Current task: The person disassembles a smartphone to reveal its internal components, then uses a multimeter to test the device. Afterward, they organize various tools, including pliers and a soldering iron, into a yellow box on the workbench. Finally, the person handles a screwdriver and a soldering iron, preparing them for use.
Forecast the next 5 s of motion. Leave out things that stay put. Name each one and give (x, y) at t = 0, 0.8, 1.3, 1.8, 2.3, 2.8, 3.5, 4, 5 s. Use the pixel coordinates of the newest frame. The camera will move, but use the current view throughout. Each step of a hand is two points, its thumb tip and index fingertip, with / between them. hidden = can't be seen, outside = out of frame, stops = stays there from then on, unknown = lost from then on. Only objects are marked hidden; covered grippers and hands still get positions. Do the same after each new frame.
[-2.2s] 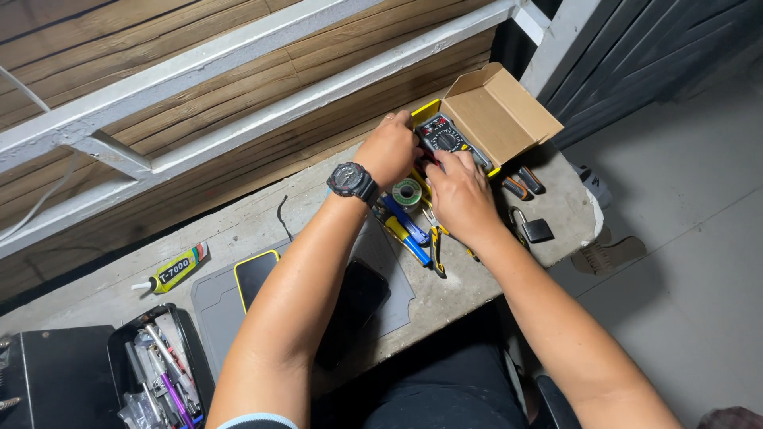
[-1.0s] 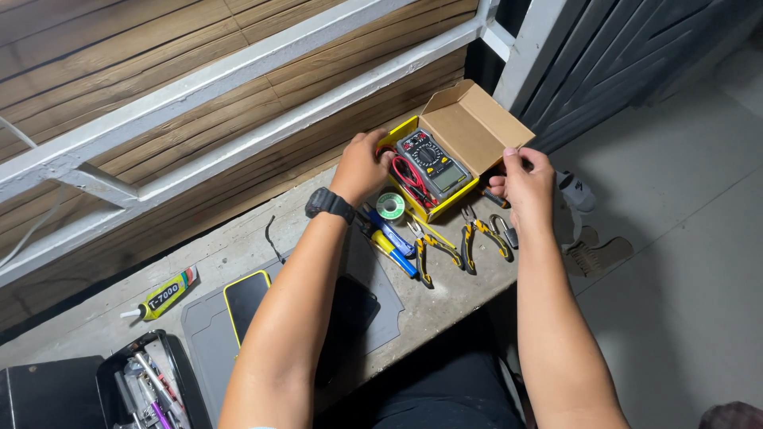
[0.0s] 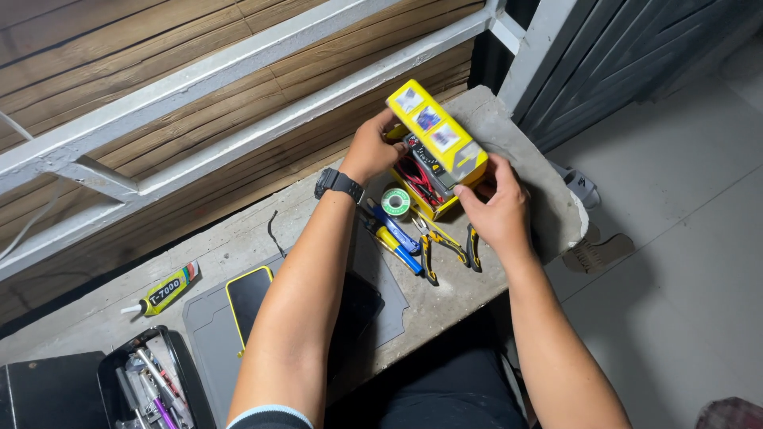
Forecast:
yellow multimeter box: (436, 149) (424, 152) (435, 156) (431, 164) (428, 168) (426, 166) (428, 169) stops
left hand: (408, 146)/(408, 112) (413, 165)/(386, 127) (418, 184)/(394, 144) (393, 185)/(394, 133) (386, 191)/(382, 153) (379, 193)/(381, 153) (382, 176)/(377, 161) (411, 209)/(360, 170) (392, 192)/(389, 152)
right hand: (459, 189)/(483, 158) (462, 185)/(470, 150) (470, 185)/(477, 144) (465, 215)/(472, 167) (455, 218)/(475, 176) (451, 215)/(469, 177) (458, 212)/(473, 181) (455, 208)/(462, 176) (422, 233)/(419, 219)

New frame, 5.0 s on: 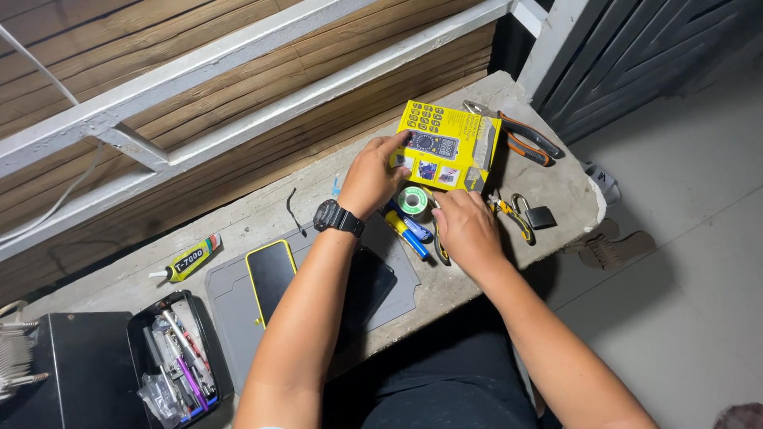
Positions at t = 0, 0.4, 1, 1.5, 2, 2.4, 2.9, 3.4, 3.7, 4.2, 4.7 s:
yellow multimeter box: (448, 145) (448, 144) (454, 139) (462, 138) (480, 130) (477, 110) (483, 122) (473, 134) (469, 139) (461, 139) (442, 157)
large orange and black pliers: (515, 132) (515, 132) (515, 132) (515, 128) (525, 124) (546, 104) (572, 103) (497, 116) (488, 121) (444, 137) (444, 137)
yellow and black side cutters: (510, 212) (510, 212) (510, 212) (510, 212) (510, 212) (510, 212) (510, 212) (510, 212) (510, 212) (510, 212) (493, 216)
left hand: (408, 171)/(407, 131) (408, 170)/(408, 137) (402, 167)/(407, 146) (415, 167)/(416, 134) (434, 177)/(455, 109) (479, 162)/(439, 109) (486, 180)/(444, 115) (507, 177)/(438, 127) (468, 187)/(433, 131) (479, 191)/(434, 136) (410, 184)/(403, 167)
right hand: (437, 212)/(434, 198) (461, 199)/(457, 191) (476, 186)/(470, 164) (524, 157)/(532, 123) (521, 147)/(538, 123) (550, 136)/(558, 118) (577, 131)/(582, 118) (496, 137)/(508, 114) (477, 153)/(493, 126) (506, 176)/(515, 163) (477, 232)/(492, 209)

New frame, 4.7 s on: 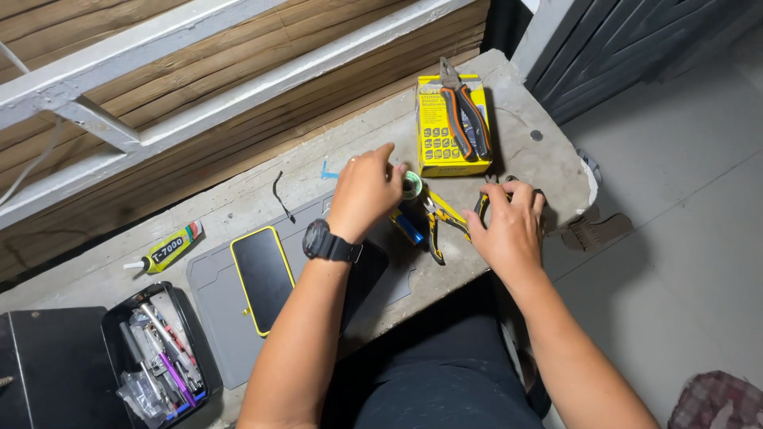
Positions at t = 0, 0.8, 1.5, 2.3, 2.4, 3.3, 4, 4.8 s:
yellow and black side cutters: (489, 200) (458, 91) (447, 110) (457, 118) stops
yellow and black needle-nose pliers: (440, 224) (440, 224) (439, 224) (439, 224) (441, 224) (460, 113) stops
yellow and blue soldering iron: (396, 208) (396, 208) (396, 208) (396, 208) (396, 208) (396, 208) (387, 215) (445, 194)
left hand: (404, 168)/(395, 149) (434, 180)/(434, 156) (453, 193)/(445, 168) (419, 204)/(422, 173) (417, 203)/(421, 173) (404, 206)/(400, 175) (341, 232)/(342, 205) (364, 250)/(368, 232)
right hand: (470, 216)/(486, 192) (462, 106)/(466, 82) (440, 140)/(447, 105) (457, 230)/(453, 215) (461, 229)/(458, 214) (539, 135)/(533, 117) (423, 239)/(414, 228) (461, 216)/(463, 204)

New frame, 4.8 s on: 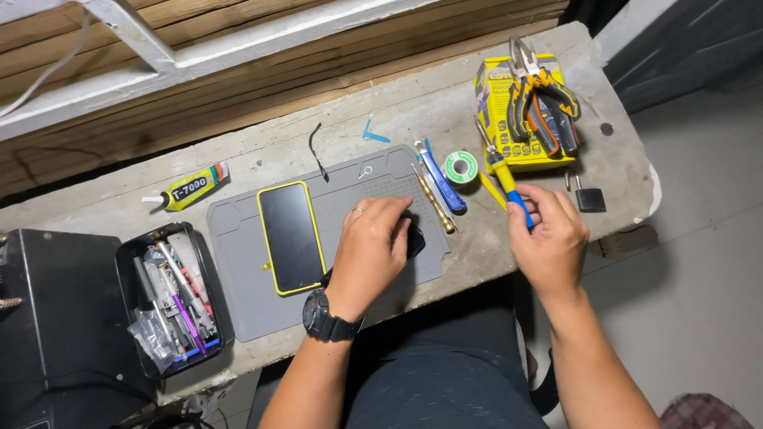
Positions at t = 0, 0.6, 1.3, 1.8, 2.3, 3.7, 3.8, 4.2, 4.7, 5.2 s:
yellow and blue soldering iron: (503, 175) (485, 175) stops
thin yellow tool: (492, 191) (492, 191) (492, 191) (492, 191) (492, 191) (474, 196) (483, 180) (327, 245) (191, 301) (126, 318)
metal tweezers: (436, 194) (436, 194) (446, 216) (436, 214) hidden hidden hidden hidden hidden hidden
left hand: (404, 221)/(411, 202) (420, 222)/(427, 203) (418, 222)/(426, 200) (414, 224)/(422, 200) (265, 284)/(251, 251) (396, 265)/(383, 241) (391, 268)/(379, 245) (341, 261)/(354, 252) (207, 311)/(211, 293) (151, 335)/(144, 311)
right hand: (514, 202)/(520, 189) (484, 199)/(493, 181) (487, 202)/(494, 190) (460, 221)/(453, 216) (366, 261)/(362, 241) (486, 214)/(482, 202) (502, 216)/(496, 202) (364, 277)/(353, 273) (371, 167)/(379, 178) (370, 166)/(372, 168)

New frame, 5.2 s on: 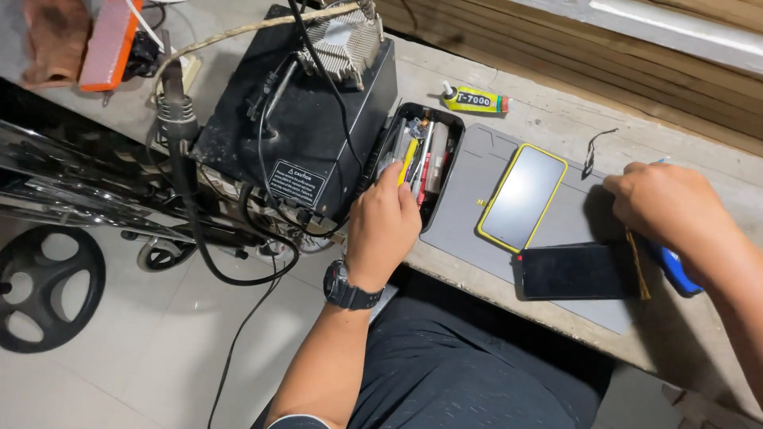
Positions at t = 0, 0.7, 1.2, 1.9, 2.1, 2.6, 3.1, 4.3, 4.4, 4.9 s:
thin yellow tool: (407, 163) (438, 188) (438, 188) (438, 188) (438, 188) (438, 188) (438, 188) hidden hidden hidden
blue utility knife: (676, 265) (676, 265) (676, 265) (650, 241) (651, 238) (558, 219) (426, 151) (439, 179) stops
gold precision screwdriver: (638, 266) (638, 266) (638, 266) (638, 266) (638, 266) (638, 266) (632, 252) (447, 170) stops
left hand: (402, 188)/(402, 166) (393, 188)/(399, 165) (416, 192)/(424, 170) (581, 273)/(590, 262) (582, 275)/(591, 264) (561, 225)/(572, 213) (424, 177)/(418, 159) (469, 189)/(485, 169) (518, 212)/(537, 198) (638, 308)/(654, 300)
right hand: (633, 200)/(625, 202) (431, 181)/(424, 178) (450, 195)/(451, 192) (664, 266)/(660, 258) (671, 267)/(665, 263) (576, 238)/(571, 220) (648, 285)/(650, 269) (589, 237)/(580, 229) (681, 280)/(674, 273) (729, 338)/(748, 323)

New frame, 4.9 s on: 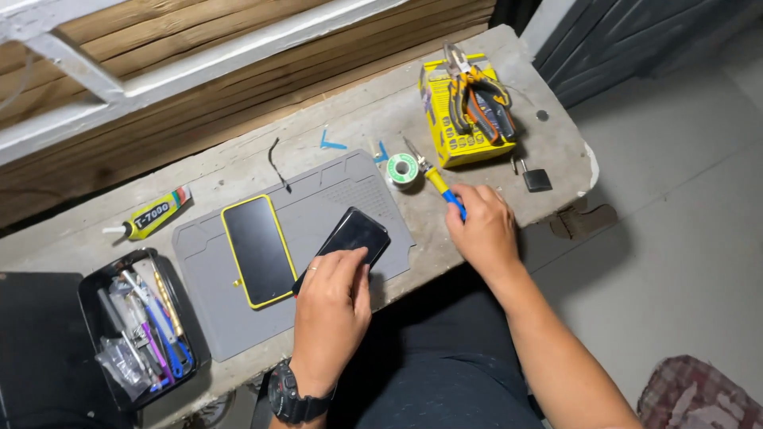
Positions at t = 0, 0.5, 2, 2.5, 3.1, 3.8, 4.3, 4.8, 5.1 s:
yellow and blue soldering iron: (436, 180) (453, 180) (435, 172) stops
black phone screen panel: (345, 251) (345, 251) (345, 251) (347, 252) (308, 218) (334, 225) (333, 236) stops
yellow-edged smartphone: (260, 251) (260, 251) (260, 251) (260, 251) (260, 251) (260, 251) (257, 245) (282, 243) (290, 254)
left hand: (362, 270)/(365, 253) (388, 269)/(389, 252) (310, 266)/(313, 254) (359, 285)/(331, 235) (329, 237)/(270, 206) (354, 243)/(303, 218) (289, 249)/(242, 233) (286, 261)/(265, 240) (283, 270)/(256, 249)
right hand: (456, 207)/(453, 189) (472, 212)/(468, 198) (363, 153)/(352, 143) (388, 221)/(380, 208) (391, 219)/(386, 206) (383, 223)/(377, 216) (382, 225)/(376, 219) (381, 225)/(375, 219) (350, 234)/(343, 204)

